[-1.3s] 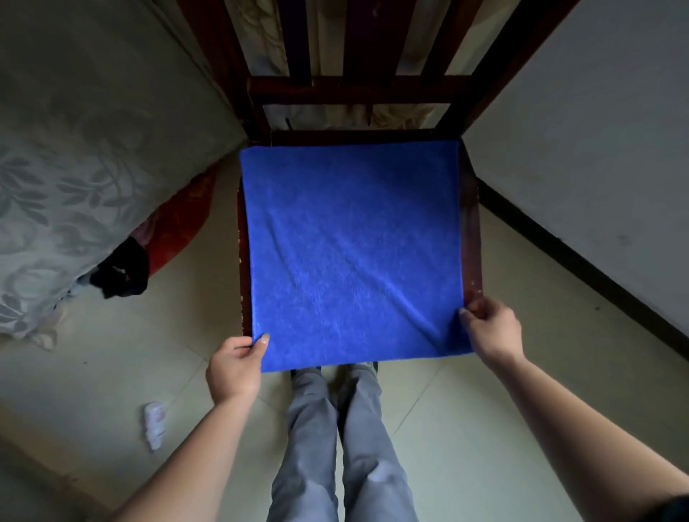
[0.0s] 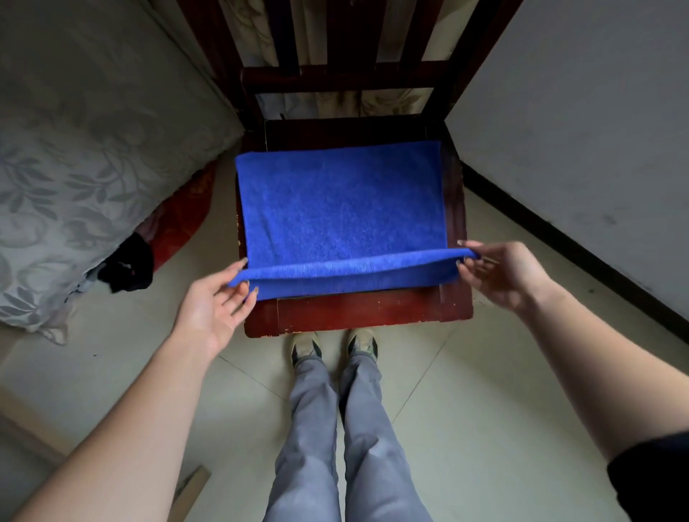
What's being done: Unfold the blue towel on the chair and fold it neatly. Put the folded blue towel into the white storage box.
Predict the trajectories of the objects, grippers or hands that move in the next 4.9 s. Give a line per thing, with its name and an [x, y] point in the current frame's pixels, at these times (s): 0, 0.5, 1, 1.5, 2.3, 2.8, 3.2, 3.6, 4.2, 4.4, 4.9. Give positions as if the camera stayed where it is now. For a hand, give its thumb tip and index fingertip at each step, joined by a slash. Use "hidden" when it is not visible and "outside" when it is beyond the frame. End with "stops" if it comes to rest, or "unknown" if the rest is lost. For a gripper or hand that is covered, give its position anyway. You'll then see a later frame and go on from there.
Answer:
blue towel: [347, 224] [345, 203] [342, 192] [339, 183] [351, 221] [313, 218] [295, 212] [291, 226] [298, 240] [294, 249] [283, 428]
left hand: [237, 274]/[250, 261] [240, 194]/[236, 191] [237, 150]/[241, 150] [237, 138]/[229, 148] [269, 261]/[264, 265] [255, 263]/[265, 246] [240, 242]/[260, 246] [249, 226]/[249, 243] [265, 233]/[266, 233] [254, 244]/[256, 244] [216, 449]/[205, 445]
right hand: [475, 252]/[461, 244] [449, 177]/[451, 179] [439, 137]/[436, 139] [430, 134]/[442, 141] [440, 242]/[446, 240] [330, 227]/[354, 218] [258, 242]/[264, 232] [298, 239]/[295, 237] [328, 234]/[328, 236] [324, 240]/[329, 237] [338, 407]/[344, 366]

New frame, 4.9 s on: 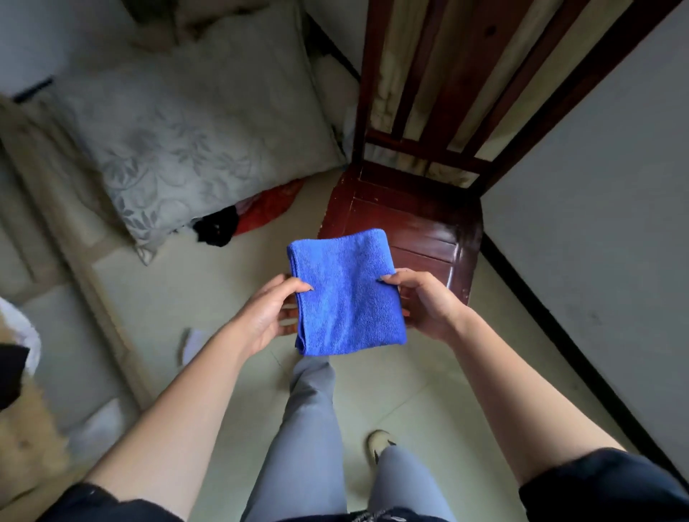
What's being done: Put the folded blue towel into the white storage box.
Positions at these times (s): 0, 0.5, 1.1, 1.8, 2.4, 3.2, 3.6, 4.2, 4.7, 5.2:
blue towel: [347, 293] outside hidden hidden hidden hidden hidden hidden hidden hidden
left hand: [313, 289]/[308, 286] outside unknown
right hand: [380, 285]/[382, 282] outside unknown

